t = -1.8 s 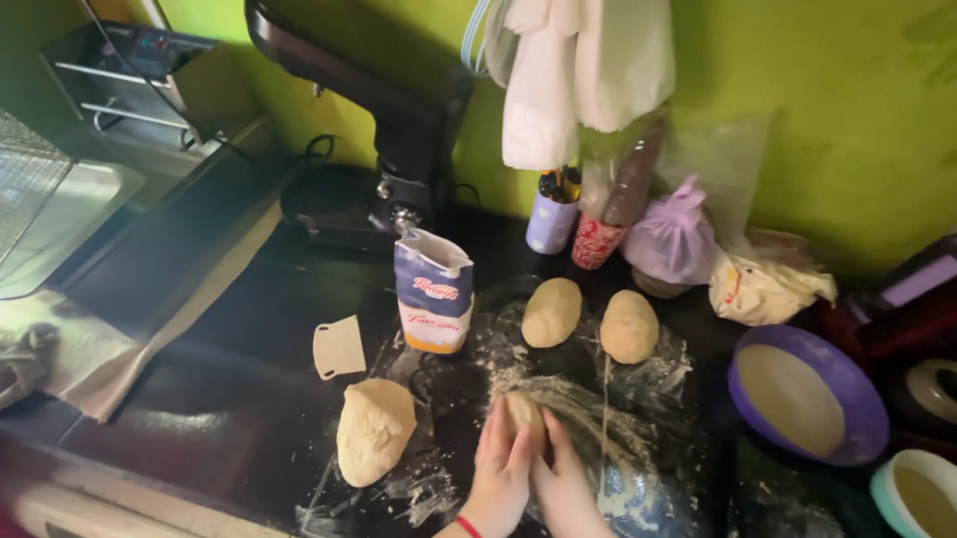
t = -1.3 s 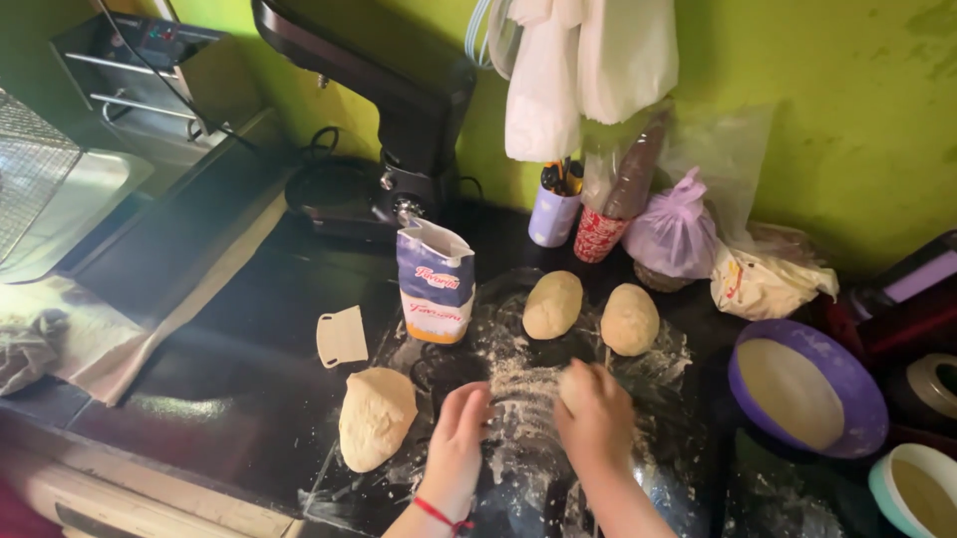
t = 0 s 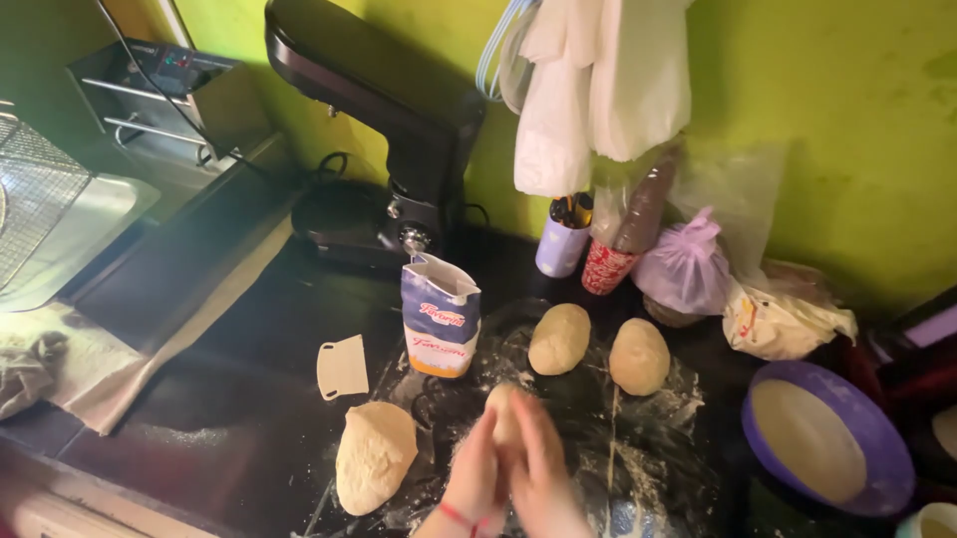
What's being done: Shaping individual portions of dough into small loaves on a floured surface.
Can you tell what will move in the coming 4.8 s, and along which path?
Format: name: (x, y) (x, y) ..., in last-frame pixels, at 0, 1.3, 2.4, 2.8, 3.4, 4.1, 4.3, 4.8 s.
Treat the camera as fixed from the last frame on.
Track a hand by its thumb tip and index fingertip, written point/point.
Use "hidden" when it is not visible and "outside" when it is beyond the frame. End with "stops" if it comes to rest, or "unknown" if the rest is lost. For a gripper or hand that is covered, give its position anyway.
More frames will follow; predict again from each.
oval dough portion: (505, 414) (500, 379) stops
large dough portion: (374, 456) (612, 478) (630, 495) (619, 519) (626, 537) (612, 475) (602, 509) (619, 450)
left hand: (491, 409)/(511, 415) (626, 499)/(602, 432) (648, 461)/(647, 458) (614, 510)/(629, 488) (665, 499)/(648, 481) (644, 442)/(619, 436) (592, 506)/(612, 523) (634, 421)/(618, 403)
right hand: (505, 443)/(512, 397) outside/(691, 526) outside/(678, 527) outside/(688, 536) outside/(687, 535) outside/(683, 535) outside/(682, 533) outside/(681, 532)

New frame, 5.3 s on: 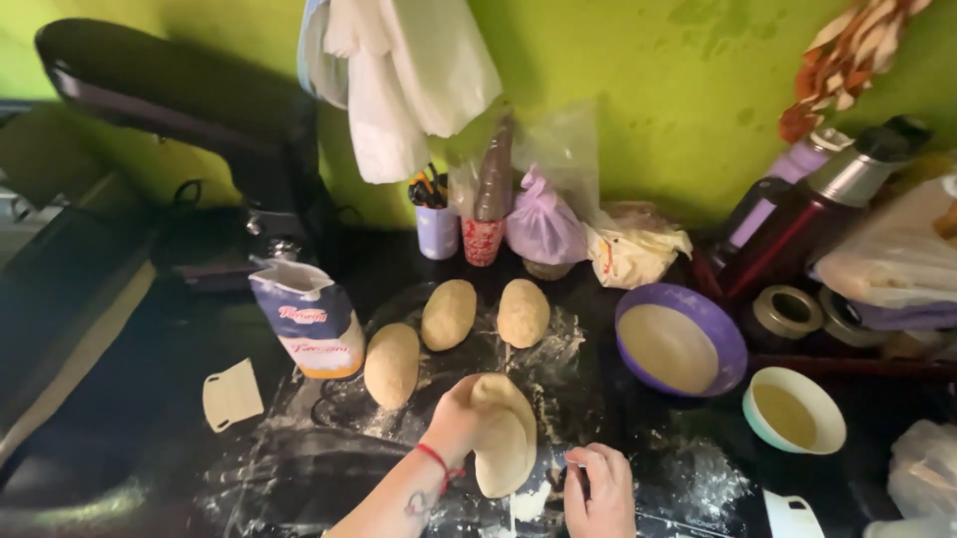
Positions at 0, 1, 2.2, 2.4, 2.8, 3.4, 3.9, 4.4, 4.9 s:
large dough portion: (504, 433) (484, 450) (495, 465) (488, 408) (490, 434) (480, 435) (486, 394) (502, 459) (469, 425)
left hand: (499, 407)/(490, 384) (504, 472)/(524, 444) (498, 445)/(510, 445) (502, 393)/(500, 348) (503, 449)/(512, 427) (526, 439)/(512, 425) (512, 383)/(507, 365) (485, 434)/(486, 397) (424, 447)/(429, 415)
right hand: (572, 470)/(570, 455) (571, 469)/(569, 454) (566, 468)/(568, 458) (563, 471)/(569, 460) (564, 468)/(570, 458) (561, 469)/(567, 458) (522, 406)/(532, 370) (494, 412)/(495, 410) (455, 386)/(461, 372)

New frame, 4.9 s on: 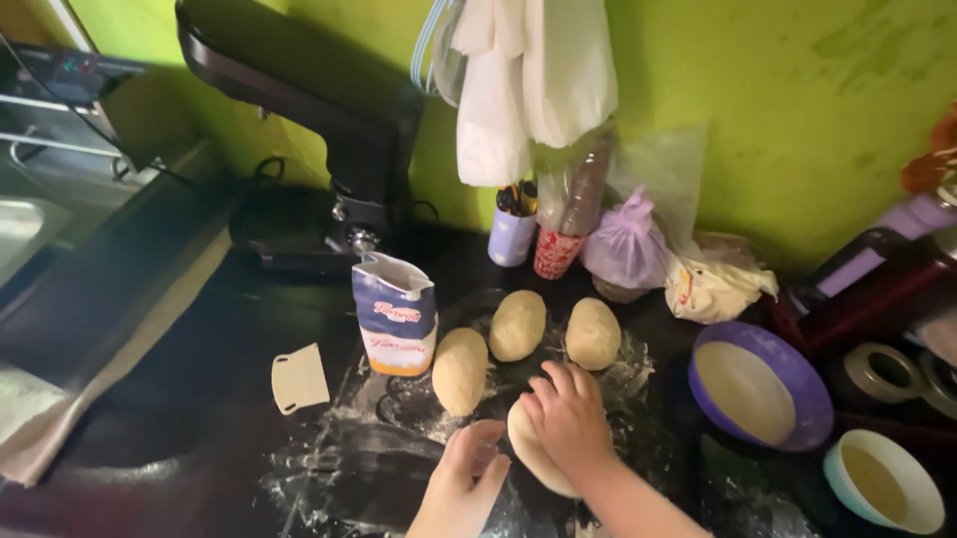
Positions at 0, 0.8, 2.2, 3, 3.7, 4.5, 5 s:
large dough portion: (540, 444) (530, 432) (599, 481) (608, 484) (635, 470) (567, 459) (561, 414)
left hand: (500, 461)/(504, 428) (465, 442)/(485, 438) (612, 459)/(605, 434) (645, 480)/(618, 464) (638, 444)/(644, 432) (458, 506)/(461, 480) (466, 487)/(472, 481)
right hand: (529, 401)/(534, 387) (516, 405)/(535, 419) (673, 448)/(650, 438) (679, 454)/(657, 445) (660, 443)/(647, 430) (554, 446)/(577, 455) (533, 384)/(550, 387)

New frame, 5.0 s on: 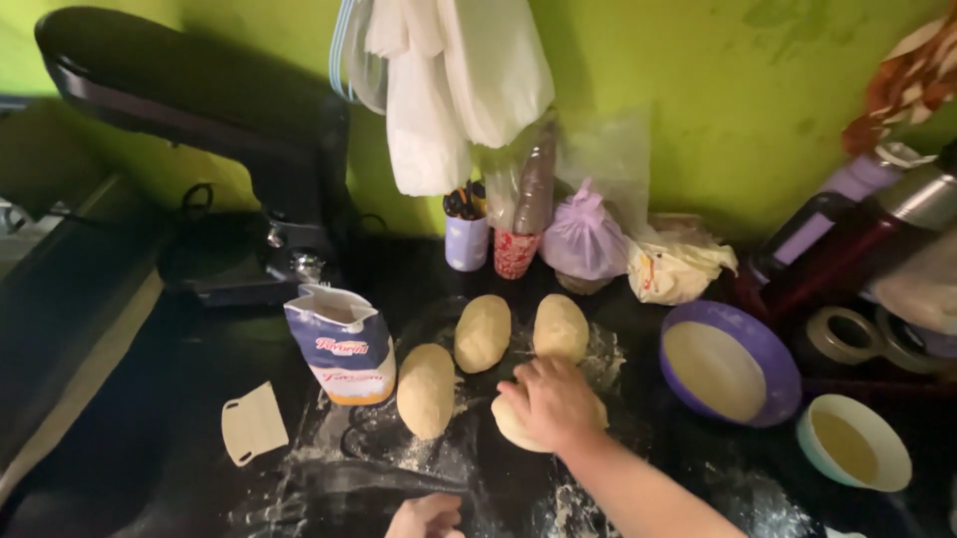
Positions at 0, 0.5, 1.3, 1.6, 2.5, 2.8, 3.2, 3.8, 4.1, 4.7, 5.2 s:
large dough portion: (538, 418) (561, 451) (589, 467) (590, 507) (594, 517) (590, 462) (597, 447) (570, 518) (570, 463) (561, 437) (569, 456)
left hand: (450, 506)/(457, 497) (518, 487)/(514, 476) (608, 503)/(588, 447) (617, 503)/(584, 439) (649, 503)/(606, 492) (639, 440)/(605, 421) (607, 474)/(573, 421) (531, 482)/(517, 454) (491, 511)/(487, 478) (490, 522)/(494, 499) (504, 503)/(514, 491)
right hand: (506, 391)/(524, 391) (485, 447)/(516, 408) (607, 497)/(592, 446) (623, 495)/(609, 488) (693, 489)/(676, 479) (683, 485)/(665, 477) (611, 469)/(629, 448) (536, 480)/(553, 484) (531, 426)/(542, 418) (529, 409)/(545, 397) (503, 441)/(522, 410)

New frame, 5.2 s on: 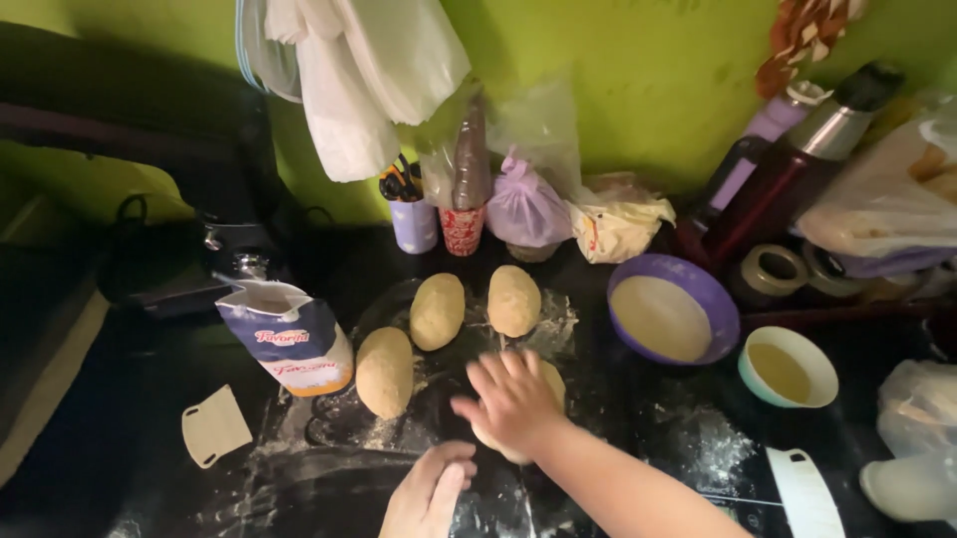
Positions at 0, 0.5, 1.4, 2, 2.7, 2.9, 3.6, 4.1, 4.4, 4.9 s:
large dough portion: (523, 409) (534, 397) (520, 443) (546, 456) (564, 399) (567, 403) (567, 406) (500, 466) (475, 404) (534, 474)
left hand: (457, 458)/(470, 447) (562, 424)/(540, 353) (532, 410)/(517, 392) (574, 449)/(545, 439) (635, 380)/(586, 374) (633, 386)/(583, 395) (620, 448)/(582, 400) outside/(464, 519) outside/(423, 532) (547, 523)/(506, 435)
right hand: (458, 404)/(476, 373) (644, 346)/(609, 349) (642, 386)/(607, 389) (642, 410)/(608, 414) (719, 439)/(670, 439) (724, 445)/(677, 449) (685, 428)/(652, 436) (461, 480)/(479, 459) (438, 370)/(464, 358) (573, 433)/(559, 415)

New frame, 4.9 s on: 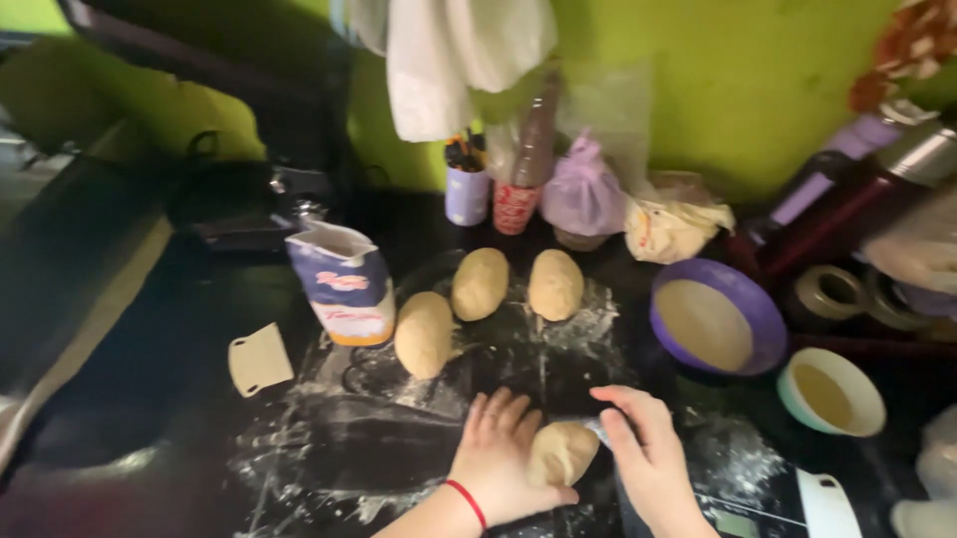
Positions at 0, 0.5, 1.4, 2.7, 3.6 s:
large dough portion: (561, 453) (566, 443) (585, 415) (575, 406) (526, 378)
left hand: (569, 501)/(536, 411) (599, 476)/(572, 419) (659, 434)/(609, 410) (597, 508)/(594, 438) (483, 343)/(487, 333)
right hand: (609, 417)/(595, 398) (672, 437)/(651, 425) (717, 459)/(689, 457) (627, 410)/(611, 393) (555, 355)/(560, 329)

